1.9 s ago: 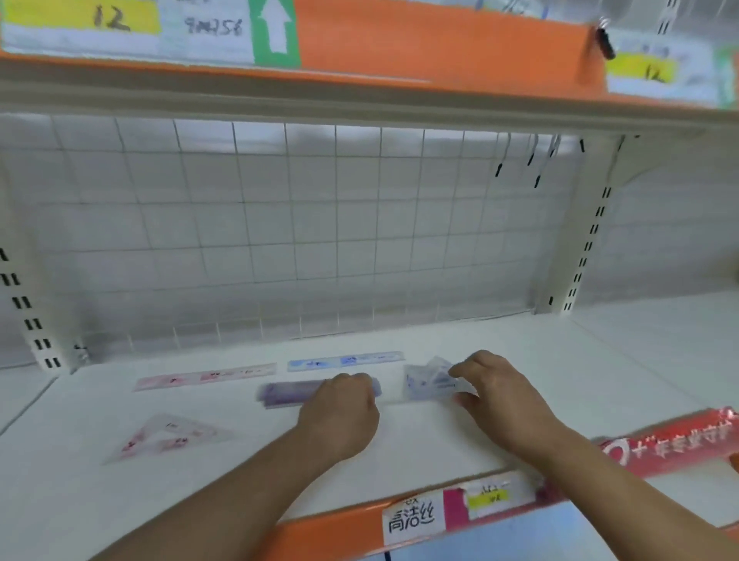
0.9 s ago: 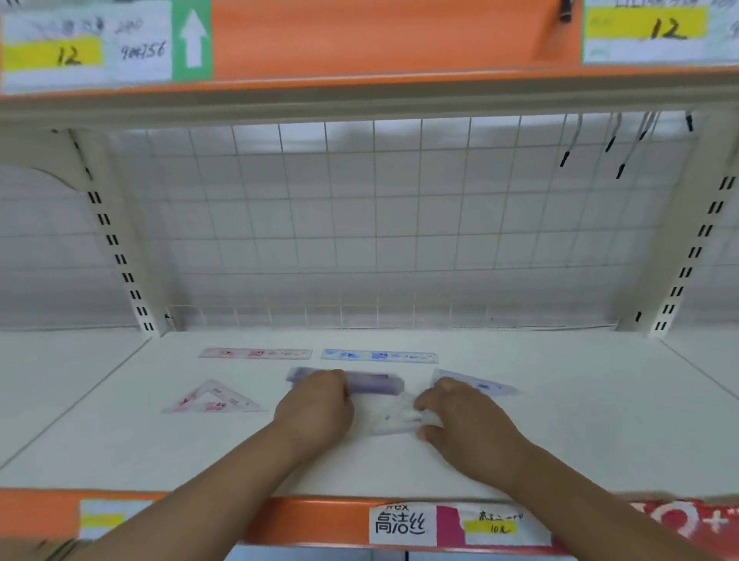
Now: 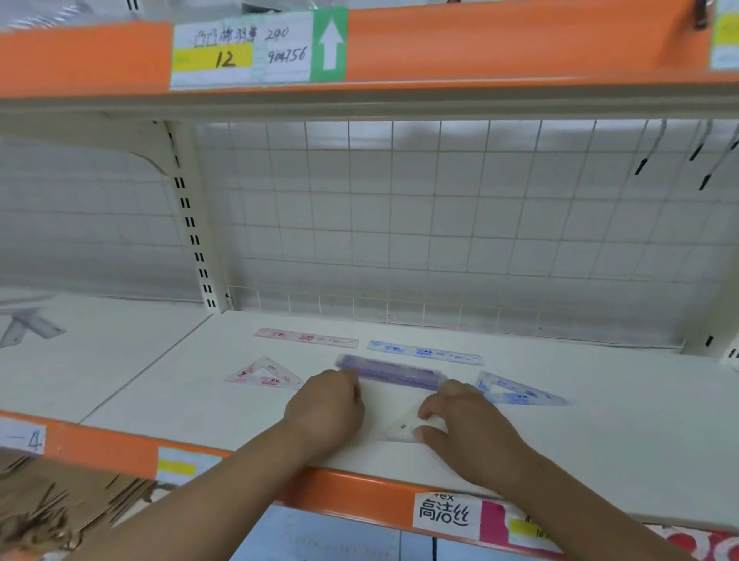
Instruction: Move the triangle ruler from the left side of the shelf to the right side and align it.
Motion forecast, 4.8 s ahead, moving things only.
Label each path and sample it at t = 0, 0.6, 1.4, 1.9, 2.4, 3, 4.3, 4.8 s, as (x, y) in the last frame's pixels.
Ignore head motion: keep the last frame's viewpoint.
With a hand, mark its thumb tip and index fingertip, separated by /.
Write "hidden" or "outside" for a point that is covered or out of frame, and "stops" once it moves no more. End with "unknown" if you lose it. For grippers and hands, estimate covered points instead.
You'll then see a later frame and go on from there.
left hand: (349, 388)/(353, 396) (194, 398)/(203, 397) outside outside outside outside outside outside
right hand: (409, 418)/(409, 401) (230, 410)/(241, 396) outside outside outside outside outside outside

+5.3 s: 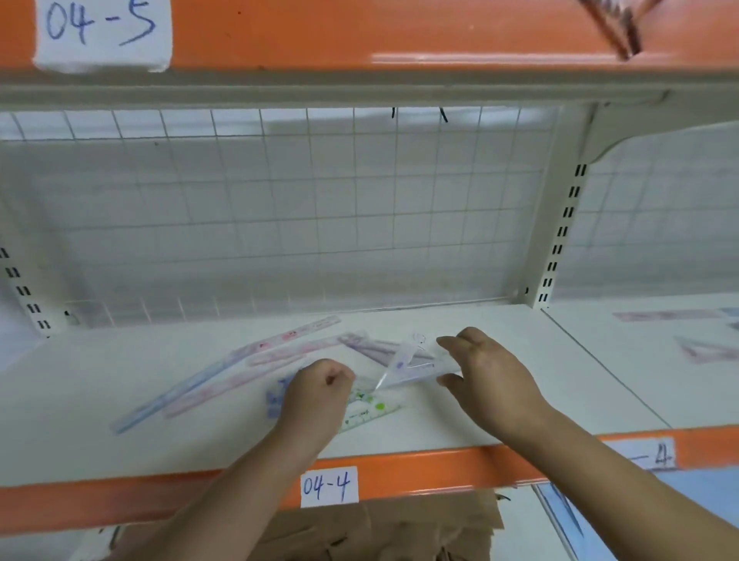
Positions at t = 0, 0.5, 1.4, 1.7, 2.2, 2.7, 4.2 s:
clear triangle ruler: (416, 362) (571, 382) outside outside outside outside hidden
left hand: (345, 369)/(358, 378) (491, 375)/(513, 387) outside outside outside outside outside
right hand: (438, 372)/(437, 345) (600, 392)/(593, 346) outside outside outside outside outside

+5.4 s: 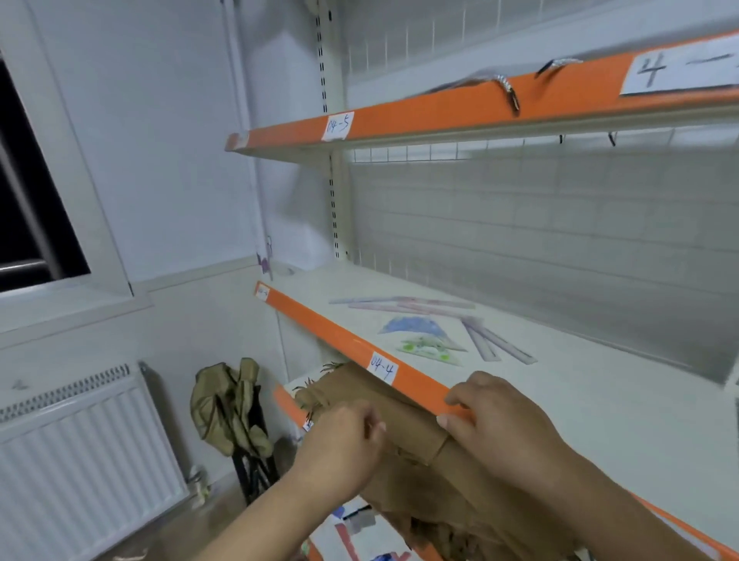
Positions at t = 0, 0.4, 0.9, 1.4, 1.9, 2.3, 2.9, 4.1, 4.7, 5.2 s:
blue-patterned triangle ruler: hidden (407, 319) (407, 319) (405, 319) (424, 282) (414, 276) (416, 293) (594, 401) outside hidden
left hand: (386, 413)/(382, 434) (370, 325)/(373, 331) (386, 306)/(385, 314) (388, 303)/(387, 311) (400, 297)/(403, 301) (408, 280)/(412, 288) (406, 294)/(408, 300) (546, 372)/(578, 375) outside unknown
right hand: (435, 405)/(436, 385) (412, 317)/(412, 308) (422, 317)/(426, 318) (418, 321)/(421, 322) (445, 288)/(435, 294) (436, 284)/(429, 283) (434, 325)/(437, 296) (628, 459)/(647, 412) outside unknown

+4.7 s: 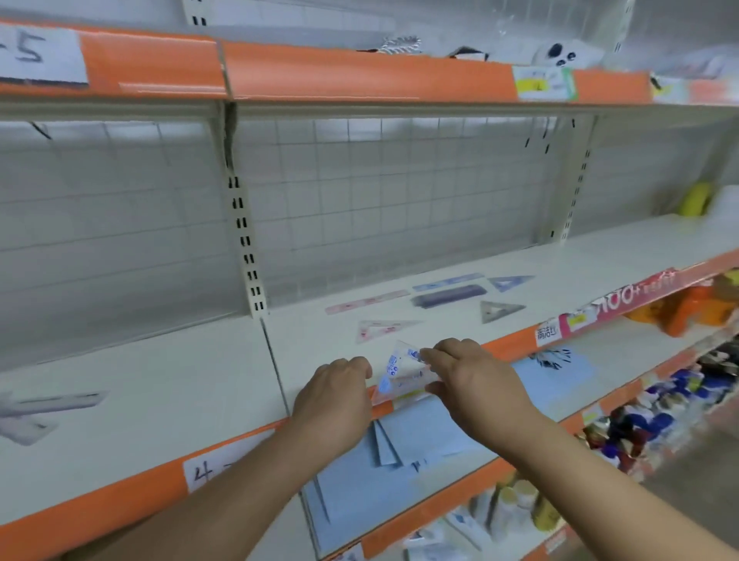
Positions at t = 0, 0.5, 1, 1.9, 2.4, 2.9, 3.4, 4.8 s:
blue-patterned triangle ruler: (402, 372) (498, 320) (527, 282) (566, 283) (564, 285) (564, 285) hidden hidden
left hand: (350, 385)/(364, 361) (449, 318)/(462, 304) (478, 287)/(492, 281) (524, 279)/(520, 279) (522, 279)/(515, 277) (523, 278)/(517, 282) (511, 277)/(513, 285) (77, 453)/(85, 462)
right hand: (433, 399)/(426, 361) (528, 356)/(512, 321) (545, 301)/(534, 280) (568, 285)/(548, 277) (564, 287)/(547, 282) (557, 260)/(549, 267) (535, 265)/(536, 274) (135, 374)/(142, 380)

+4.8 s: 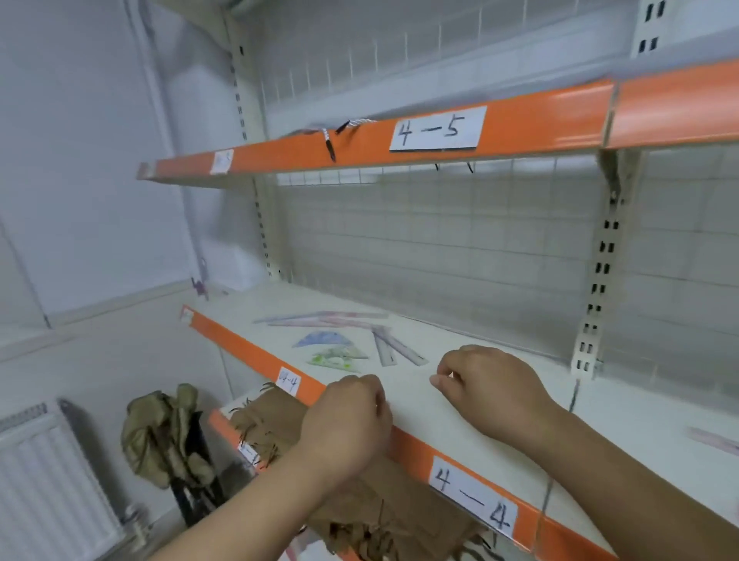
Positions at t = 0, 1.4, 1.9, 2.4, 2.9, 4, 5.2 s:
blue-patterned triangle ruler: (322, 339) (322, 339) (322, 339) (319, 340) (320, 339) (316, 297) (305, 306)
left hand: (383, 393)/(385, 401) (284, 313)/(287, 320) (283, 318)/(285, 325) (285, 318)/(287, 324) (287, 317)/(289, 323) (296, 307)/(297, 317) (286, 304)/(290, 308)
right hand: (432, 365)/(436, 371) (332, 331)/(330, 335) (323, 335)/(326, 334) (323, 337)/(328, 333) (327, 335)/(329, 336) (318, 302)/(316, 302) (301, 309)/(310, 294)

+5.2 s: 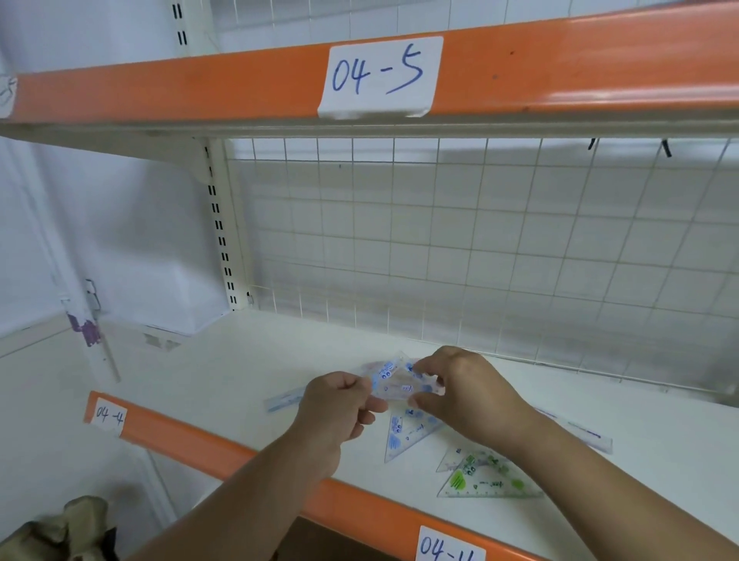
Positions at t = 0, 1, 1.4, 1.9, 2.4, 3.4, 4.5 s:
blue-patterned triangle ruler: (401, 379) (482, 428) (648, 518) outside hidden hidden hidden
left hand: (365, 381)/(374, 388) (413, 414)/(417, 420) (539, 475)/(544, 482) outside outside outside outside
right hand: (406, 391)/(403, 355) (512, 440)/(505, 400) (683, 544)/(667, 485) outside unknown

